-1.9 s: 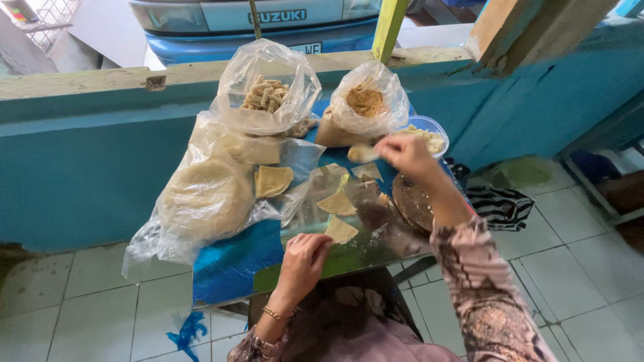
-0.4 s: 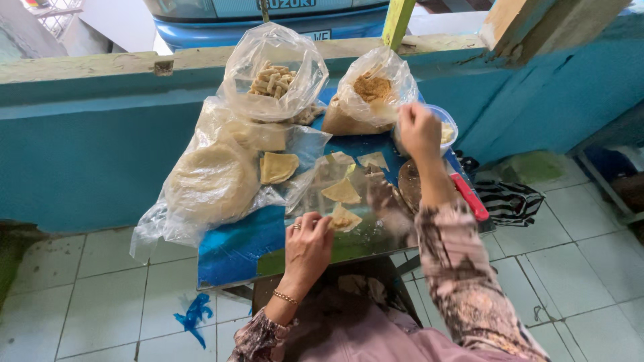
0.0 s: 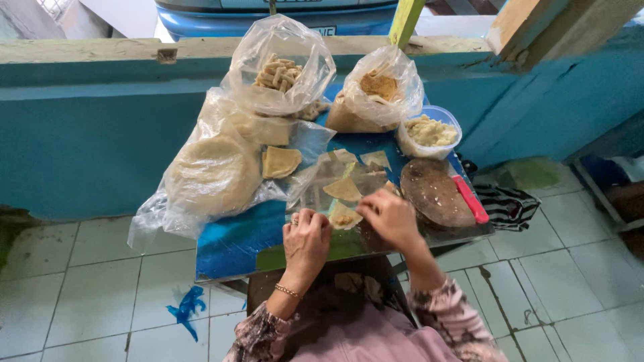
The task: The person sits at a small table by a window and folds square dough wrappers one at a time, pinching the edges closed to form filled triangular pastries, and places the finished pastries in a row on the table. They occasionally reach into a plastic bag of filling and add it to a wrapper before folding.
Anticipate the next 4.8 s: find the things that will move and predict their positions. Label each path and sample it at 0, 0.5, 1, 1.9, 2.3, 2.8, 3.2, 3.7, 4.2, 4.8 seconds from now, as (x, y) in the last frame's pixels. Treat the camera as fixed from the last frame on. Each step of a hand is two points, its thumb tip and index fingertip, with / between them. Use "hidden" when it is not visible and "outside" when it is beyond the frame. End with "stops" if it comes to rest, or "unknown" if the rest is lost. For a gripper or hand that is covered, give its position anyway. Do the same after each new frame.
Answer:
triangular dough wrapper: (344, 216) (346, 217) (343, 212) (345, 227) (343, 226) (343, 230) (343, 226) (347, 228) (346, 228) hidden
left hand: (330, 227)/(325, 225) (336, 225)/(332, 222) (339, 227)/(340, 223) (343, 233)/(336, 233) (343, 239)/(342, 238) (340, 240)/(339, 230) (337, 229)/(334, 230) (340, 232)/(340, 231) stops
right hand: (358, 208)/(362, 204) (359, 220)/(361, 212) (350, 230)/(346, 217) (351, 242)/(349, 236) (349, 235)/(351, 231) (347, 233)/(349, 229) (346, 239)/(346, 230) (435, 154)/(435, 144) (379, 208)/(367, 196) (351, 249)/(342, 227)

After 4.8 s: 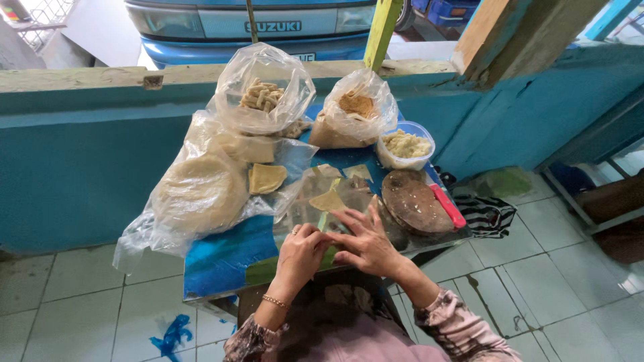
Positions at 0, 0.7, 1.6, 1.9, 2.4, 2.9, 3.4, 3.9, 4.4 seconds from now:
small white plastic spoon: hidden hidden hidden hidden hidden hidden (346, 106) (357, 104) (364, 105)
triangular dough wrapper: (327, 201) (327, 201) (326, 197) (327, 203) (328, 218) (331, 223) stops
left hand: (328, 243)/(328, 240) (323, 236)/(320, 235) (318, 215)/(319, 211) (323, 226)/(322, 222) (318, 237)/(319, 231) (321, 240)/(321, 234) stops
right hand: (339, 257)/(328, 236) (333, 245)/(328, 229) (329, 211)/(330, 207) (339, 217)/(333, 210) (342, 224)/(339, 218) (357, 114)/(363, 108) (354, 106)/(350, 107) (370, 98)/(364, 100) (354, 111)/(352, 109)

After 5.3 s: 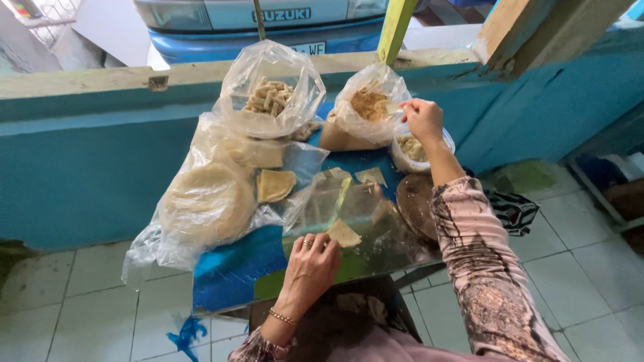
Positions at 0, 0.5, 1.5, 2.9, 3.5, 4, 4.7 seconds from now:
small white plastic spoon: (394, 107) (359, 208) (364, 227) hidden hidden hidden hidden
left hand: (338, 254)/(333, 249) (325, 242)/(327, 236) (332, 246)/(335, 238) (336, 249)/(334, 243) (336, 249)/(335, 245) stops
right hand: (405, 106)/(401, 107) (379, 203)/(370, 202) (376, 220)/(368, 217) (357, 242)/(360, 231) (431, 170)/(429, 162) (402, 192)/(383, 187) (366, 239)/(349, 230)

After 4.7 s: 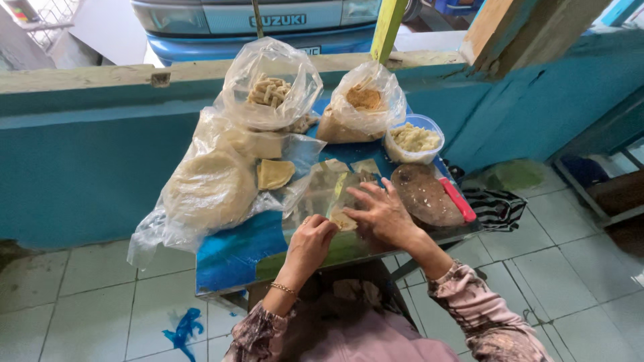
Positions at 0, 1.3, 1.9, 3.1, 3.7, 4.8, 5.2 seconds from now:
left hand: (335, 231)/(334, 230) (329, 228)/(332, 226) (328, 223)/(328, 220) (329, 224)/(327, 226) (314, 211)/(317, 205) (299, 217)/(304, 212) (274, 185)/(273, 171)
right hand: (362, 221)/(346, 213) (341, 230)/(339, 223) (337, 228)/(340, 225) (335, 229)/(337, 222) (328, 243)/(332, 216) (277, 179)/(275, 174) (286, 160)/(282, 159)

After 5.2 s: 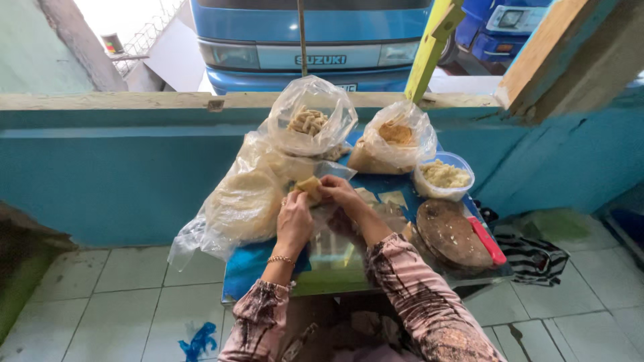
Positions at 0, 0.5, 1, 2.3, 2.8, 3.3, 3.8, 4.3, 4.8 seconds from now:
small bunch of dough wrappers: (308, 187) (337, 179) (341, 190) (342, 193) (336, 184) (328, 185) (353, 198) (349, 198) (336, 190)
thin dough wrapper: hidden hidden hidden hidden hidden hidden hidden (374, 202) (363, 216)
left hand: (304, 206)/(305, 193) (330, 179)/(336, 180) (333, 189)/(338, 190) (337, 191)/(337, 192) (323, 185)/(321, 186) (315, 181)/(313, 182) (348, 204)/(349, 198) (335, 198)/(336, 193) (326, 191)/(326, 184)
right hand: (317, 184)/(314, 183) (342, 194)/(345, 188) (345, 199)/(348, 188) (352, 192)/(349, 192) (372, 182)/(370, 181) (362, 211)/(369, 208) (358, 210)/(363, 201) (393, 189)/(394, 188) (364, 236)/(365, 229)

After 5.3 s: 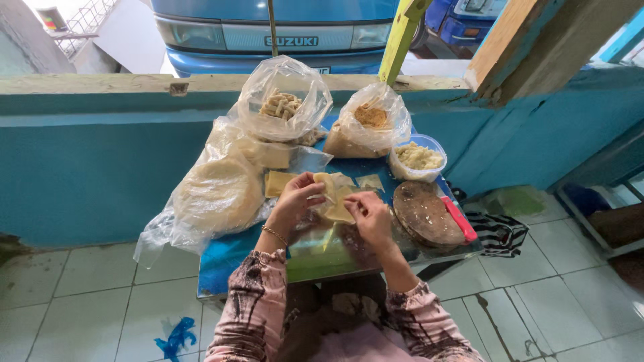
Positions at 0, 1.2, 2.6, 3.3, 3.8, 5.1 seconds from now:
small bunch of dough wrappers: (322, 186) (314, 181) (324, 187) (341, 189) (341, 193) (319, 182)
thin dough wrapper: hidden (364, 195) (347, 205) (345, 213) stops
left hand: (320, 184)/(320, 182) (307, 179)/(305, 176) (321, 185)/(319, 183) (335, 191)/(336, 191) (335, 194)/(333, 195) (307, 178)/(304, 176)
right hand: (345, 204)/(347, 197) (370, 190)/(366, 188) (354, 227)/(354, 218) (342, 200)/(345, 193) (348, 197)/(345, 195) (368, 222)/(366, 217)

